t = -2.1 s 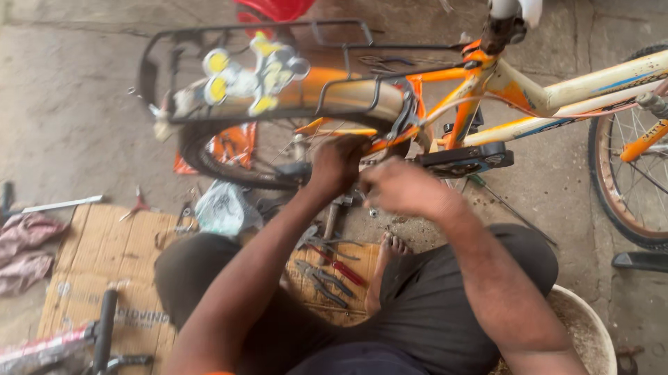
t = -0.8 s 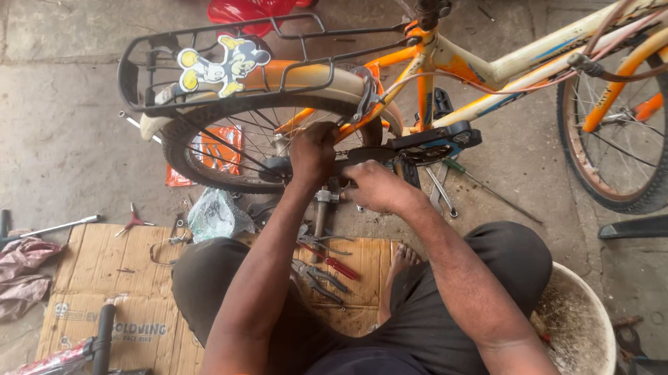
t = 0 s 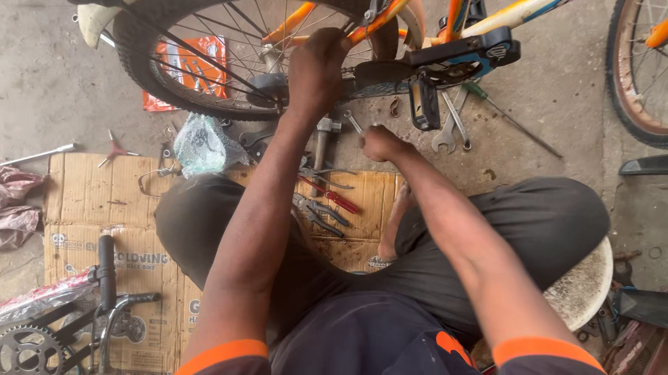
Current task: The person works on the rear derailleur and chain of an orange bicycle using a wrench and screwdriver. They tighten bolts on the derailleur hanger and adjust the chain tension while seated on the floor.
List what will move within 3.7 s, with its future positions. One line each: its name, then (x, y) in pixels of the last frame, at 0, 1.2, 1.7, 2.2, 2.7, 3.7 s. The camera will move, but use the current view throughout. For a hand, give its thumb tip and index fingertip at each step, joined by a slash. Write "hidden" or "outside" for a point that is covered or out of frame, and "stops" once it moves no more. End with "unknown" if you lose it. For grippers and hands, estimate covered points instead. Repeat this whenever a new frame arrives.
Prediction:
orange and cream bicycle: (455, 16) outside outside outside outside outside
small silver wrench: (355, 124) (363, 135) (410, 57) outside outside outside
left hand: (345, 41)/(342, 37) (343, 34)/(342, 31) (337, 30)/(337, 32) (339, 27)/(340, 34) (335, 25)/(336, 42) (342, 30)/(345, 41)
right hand: (365, 146)/(358, 145) (357, 142)/(359, 131) (422, 69)/(422, 73) outside outside outside

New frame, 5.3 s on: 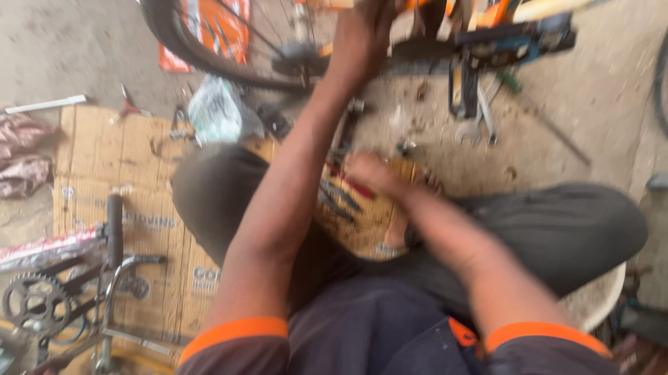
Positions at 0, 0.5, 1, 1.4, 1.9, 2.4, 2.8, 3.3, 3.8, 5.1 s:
orange and cream bicycle: (491, 16) outside outside outside outside outside stops
red-handled screwdriver: (355, 183) (345, 166) outside outside outside outside outside outside outside outside
left hand: (393, 11)/(389, 9) (370, 51)/(342, 58) outside outside outside outside outside outside outside outside
right hand: (347, 166)/(350, 164) (343, 168)/(334, 155) outside outside outside outside outside outside outside outside

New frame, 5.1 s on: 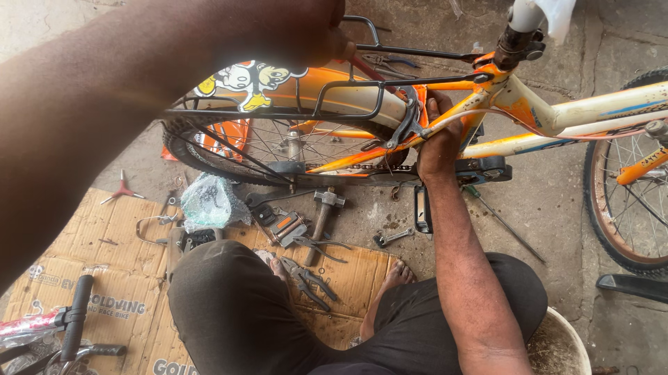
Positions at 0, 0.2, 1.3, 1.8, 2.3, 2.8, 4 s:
red-handled screwdriver: (359, 61) (359, 62) (352, 54) (353, 49) (362, 63) (364, 62) (357, 53)
left hand: (352, 62)/(322, 58) (348, 60)/(318, 54) (354, 32)/(326, 45) (332, 50)/(318, 44) (356, 58)/(332, 36) (355, 58)/(325, 36) (350, 45)/(323, 28)

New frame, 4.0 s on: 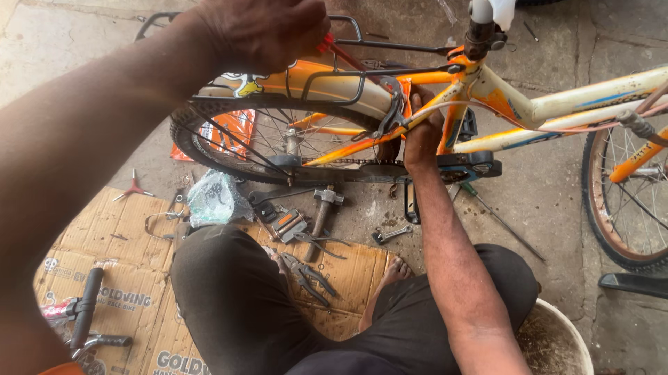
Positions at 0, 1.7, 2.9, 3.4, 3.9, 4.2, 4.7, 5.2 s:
orange and cream bicycle: (456, 112) (439, 164) (454, 118) (458, 116) (460, 114) (461, 110) (461, 135) (462, 136)
small silver wrench: (392, 234) (392, 234) (455, 167) (504, 161) (551, 156) (543, 157) (549, 205) (455, 210)
red-handled screwdriver: (339, 51) (312, 161) (369, 256) stops
left hand: (335, 45)/(310, 31) (319, 191)/(300, 184) (371, 138)/(361, 141) (361, 134)/(363, 137) (371, 144)/(360, 142) (374, 140)/(360, 138) (371, 162)/(354, 152) (362, 155)/(362, 149)
right hand: (421, 96)/(408, 87) (374, 178)/(370, 177) (486, 191)/(466, 168) unknown

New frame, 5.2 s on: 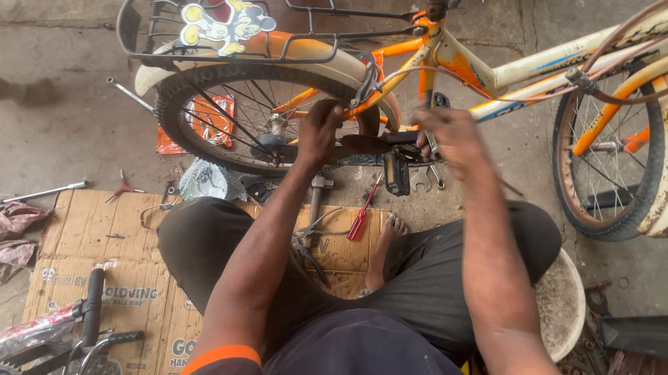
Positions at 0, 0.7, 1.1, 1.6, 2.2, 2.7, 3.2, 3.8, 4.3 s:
small silver wrench: (431, 143) (397, 103) (388, 108) (391, 104) (402, 105) (416, 94) (397, 101) (388, 112) (392, 108)
left hand: (341, 110)/(340, 107) (342, 110)/(343, 110) (344, 110)/(345, 112) (343, 111)/(345, 112) (340, 112)/(341, 121) (339, 110)/(338, 122) (338, 111)/(339, 118) stops
right hand: (416, 125)/(413, 122) (398, 101)/(393, 95) (390, 104)/(387, 98) (391, 94)/(387, 94) (405, 110)/(402, 98) (413, 92)/(407, 86) (399, 102)/(393, 97) (380, 114)/(383, 103) (387, 113)/(387, 104)

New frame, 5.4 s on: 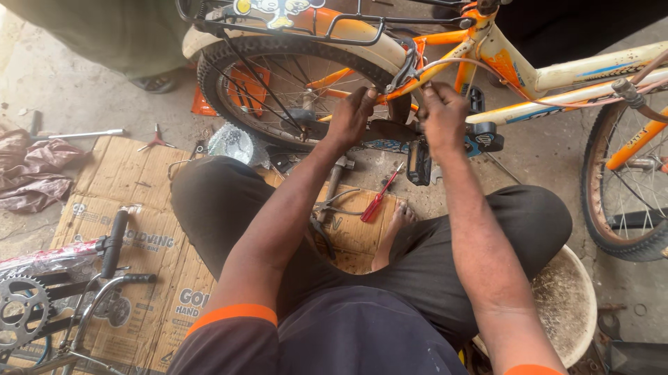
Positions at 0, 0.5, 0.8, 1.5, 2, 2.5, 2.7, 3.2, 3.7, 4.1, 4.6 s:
small silver wrench: (428, 95) (422, 96) (420, 95) (419, 102) (421, 99) (449, 104) (424, 98) (415, 101) (429, 95) (451, 77) (440, 86)
left hand: (374, 90)/(372, 102) (374, 92)/(370, 107) (374, 92)/(370, 105) (370, 95)/(368, 106) (371, 95)/(373, 101) (371, 95)/(371, 103) (369, 95)/(371, 97) (367, 94)/(368, 88) (366, 96)/(365, 92) (367, 96)/(366, 93) (370, 94)/(369, 105)
right hand: (425, 91)/(418, 87) (419, 92)/(410, 87) (416, 93)/(409, 94) (415, 94)/(407, 99) (416, 92)/(411, 100) (429, 89)/(424, 92) (419, 99)/(415, 97) (414, 111)/(411, 112) (429, 102)/(428, 95) (456, 78)/(452, 75) (445, 83)/(439, 82)

